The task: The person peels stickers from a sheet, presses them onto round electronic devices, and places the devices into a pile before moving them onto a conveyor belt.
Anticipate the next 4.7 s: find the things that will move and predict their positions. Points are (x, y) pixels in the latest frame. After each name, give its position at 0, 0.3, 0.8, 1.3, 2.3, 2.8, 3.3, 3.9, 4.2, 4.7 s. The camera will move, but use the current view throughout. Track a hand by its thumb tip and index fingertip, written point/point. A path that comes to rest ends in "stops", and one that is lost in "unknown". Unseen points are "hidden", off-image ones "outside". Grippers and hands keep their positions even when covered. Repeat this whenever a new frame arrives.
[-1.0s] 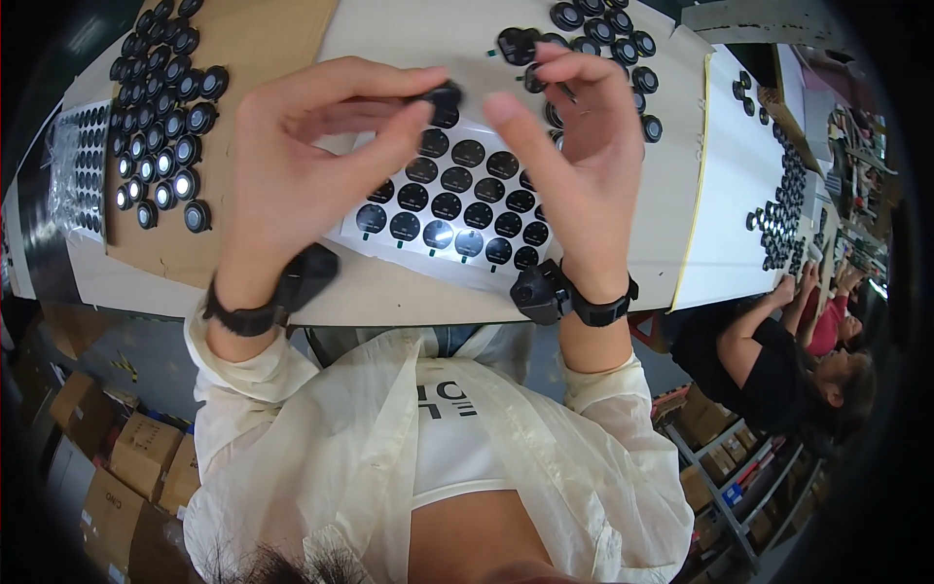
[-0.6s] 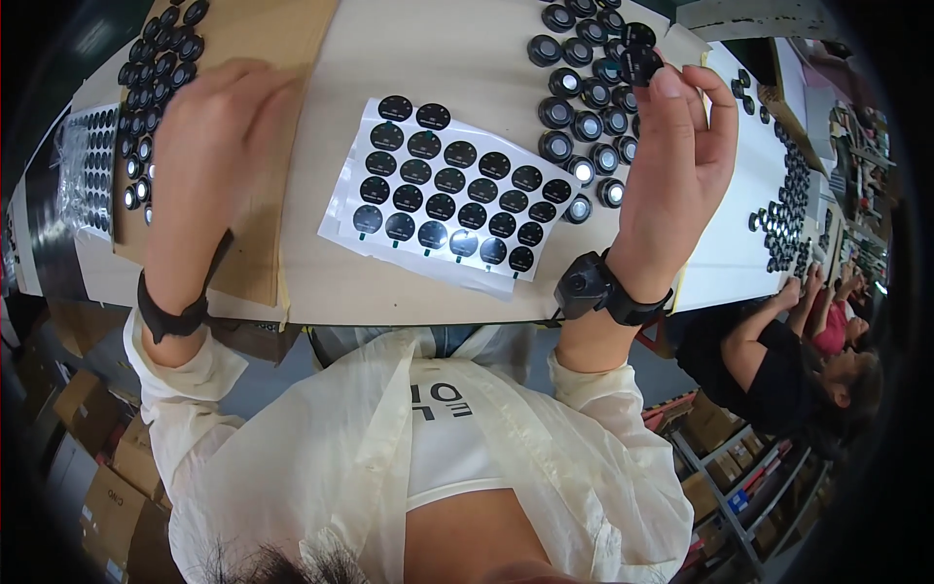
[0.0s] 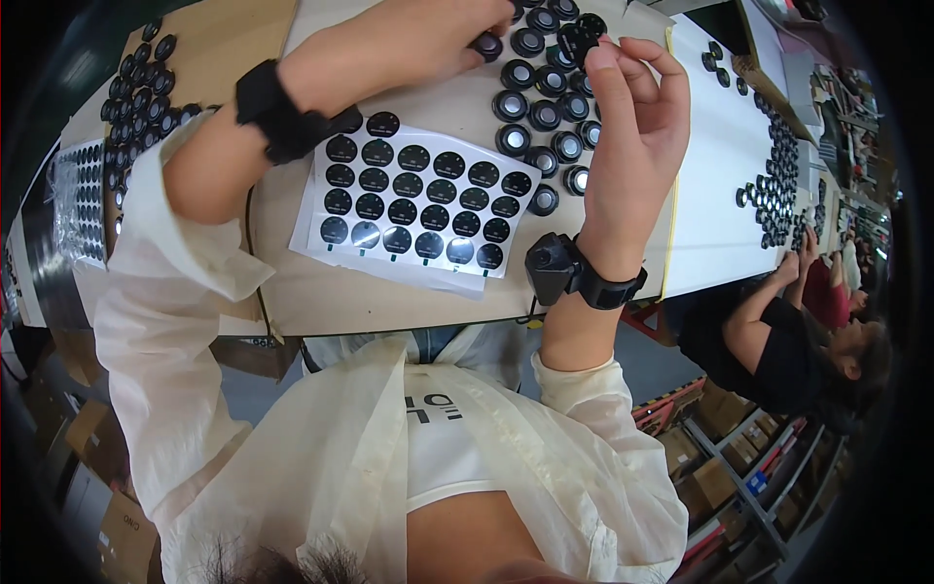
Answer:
round black device: (234, 119) (209, 122) stops
round black device: (486, 47) (421, 73) (370, 106) (385, 103) (394, 108) (395, 112) (394, 93) (400, 128) (387, 128) (214, 71)
round black sticker: (578, 48) (500, 81) (433, 106) (432, 105) (415, 110) (418, 111) hidden hidden hidden hidden
round black sticker: hidden hidden (450, 79) (455, 80) (454, 80) (466, 80) (575, 60) (443, 71) (447, 67) (585, 46)
round black sticker: (590, 28) (505, 35) (433, 56) (439, 53) (434, 59) (440, 73) (531, 33) (403, 71) (399, 80) hidden
left hand: (491, 57)/(508, 18) (405, 94)/(445, 55) (397, 147)/(395, 71) (403, 153)/(398, 78) (397, 152)/(401, 78) (403, 156)/(405, 83) (388, 126)/(397, 70) (414, 168)/(420, 92) (400, 162)/(411, 105) (233, 87)/(238, 64)
right hand: (592, 60)/(626, 43) (525, 87)/(562, 52) (456, 113)/(489, 69) (449, 111)/(488, 73) (439, 115)/(494, 92) (438, 122)/(504, 127) (447, 128)/(487, 149) (431, 107)/(468, 64) (422, 117)/(464, 69) (611, 61)/(645, 49)

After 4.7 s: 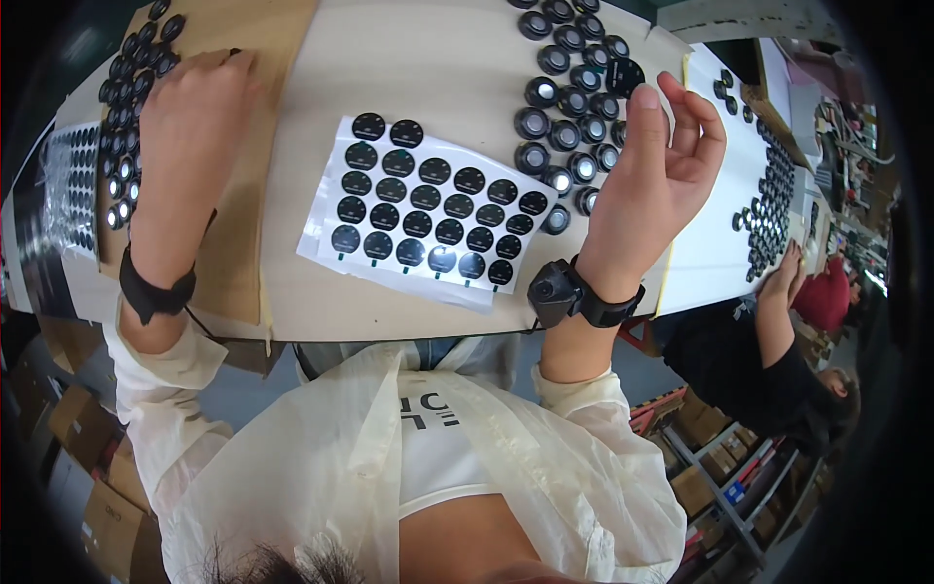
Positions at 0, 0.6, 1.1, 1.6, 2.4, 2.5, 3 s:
round black device: (541, 92) (500, 107) (461, 122) (481, 127) (472, 122) (471, 121) (451, 117)
round black sticker: (623, 77) (636, 84) (515, 122) (497, 122) (475, 120) (474, 119) hidden
round black sticker: hidden hidden (525, 82) (515, 77) (502, 80) (500, 80) hidden
left hand: (249, 73)/(256, 48) (555, 90)/(562, 61) (448, 164)/(462, 83) (460, 163)/(465, 86) (456, 154)/(455, 94) (459, 153)/(458, 100) (431, 135)/(436, 102)
right hand: (648, 97)/(679, 88) (656, 99)/(690, 95) (546, 126)/(599, 83) (528, 122)/(587, 87) (496, 130)/(554, 96) (496, 129)/(551, 97) (481, 126)/(537, 83)

